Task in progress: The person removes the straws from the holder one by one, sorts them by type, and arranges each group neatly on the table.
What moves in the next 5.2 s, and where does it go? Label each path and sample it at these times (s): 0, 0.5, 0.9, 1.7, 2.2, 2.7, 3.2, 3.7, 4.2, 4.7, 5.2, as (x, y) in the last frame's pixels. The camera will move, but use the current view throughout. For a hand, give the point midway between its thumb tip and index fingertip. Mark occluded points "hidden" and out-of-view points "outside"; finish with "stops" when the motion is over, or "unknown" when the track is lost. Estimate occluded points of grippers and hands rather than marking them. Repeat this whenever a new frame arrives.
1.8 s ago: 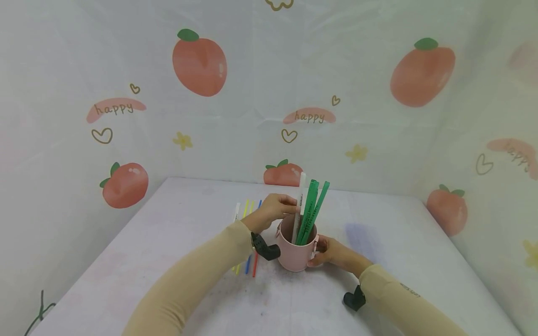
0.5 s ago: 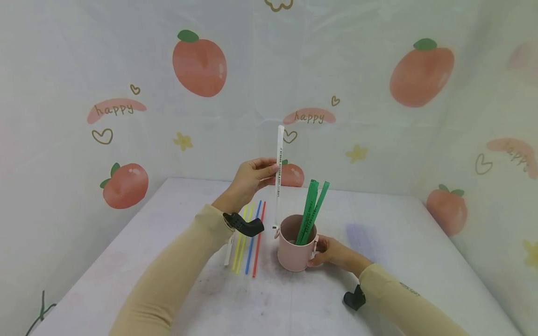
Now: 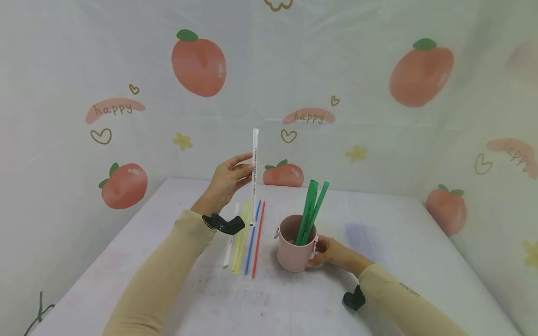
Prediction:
white paper-wrapped straw: (255, 179) (239, 198) (228, 216) (224, 231) stops
left hand: (250, 161) (234, 181) (224, 199) (222, 219) (222, 222) stops

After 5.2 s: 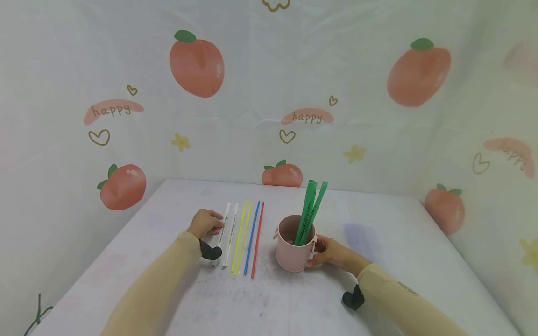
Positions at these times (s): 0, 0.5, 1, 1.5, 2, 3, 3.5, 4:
left hand: (219, 224) (219, 219) (248, 196) (284, 191) (302, 206) (304, 213) stops

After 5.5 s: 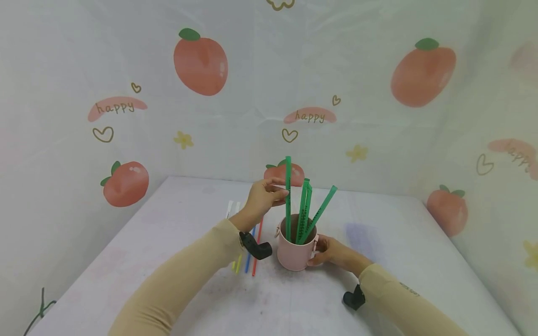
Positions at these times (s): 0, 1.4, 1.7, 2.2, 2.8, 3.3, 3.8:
green wrapped straw: (288, 200) (234, 180) (224, 190) (217, 212) (216, 228) stops
left hand: (285, 188) (228, 163) (220, 173) (215, 196) (214, 214) (214, 218) (216, 219)

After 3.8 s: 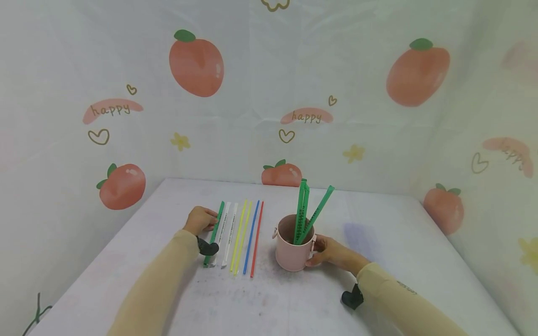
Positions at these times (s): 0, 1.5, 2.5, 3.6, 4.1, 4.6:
left hand: (213, 221) (212, 222) (217, 209) (293, 198) (298, 208) (300, 212)

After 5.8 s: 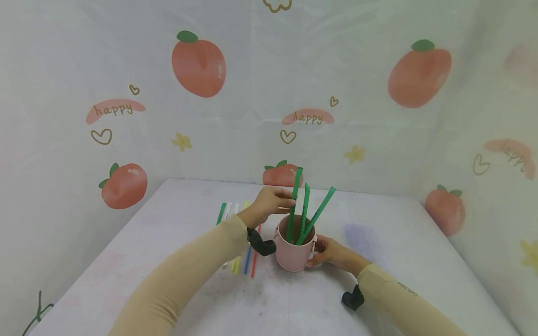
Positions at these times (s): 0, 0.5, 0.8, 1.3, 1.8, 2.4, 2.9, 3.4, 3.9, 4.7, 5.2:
green wrapped straw: (293, 206) (288, 195) (281, 185) (255, 171) (224, 180) (211, 210) (205, 226) (207, 230) stops
left hand: (293, 201) (286, 182) (279, 169) (252, 154) (218, 164) (206, 195) (202, 211) (205, 217) stops

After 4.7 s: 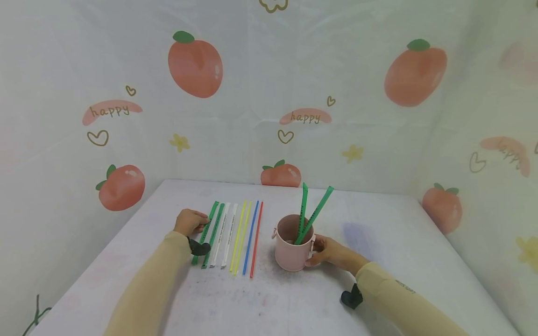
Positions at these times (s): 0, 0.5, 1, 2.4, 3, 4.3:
left hand: (203, 221) (203, 221) (203, 219) (292, 195) (299, 205) (302, 206)

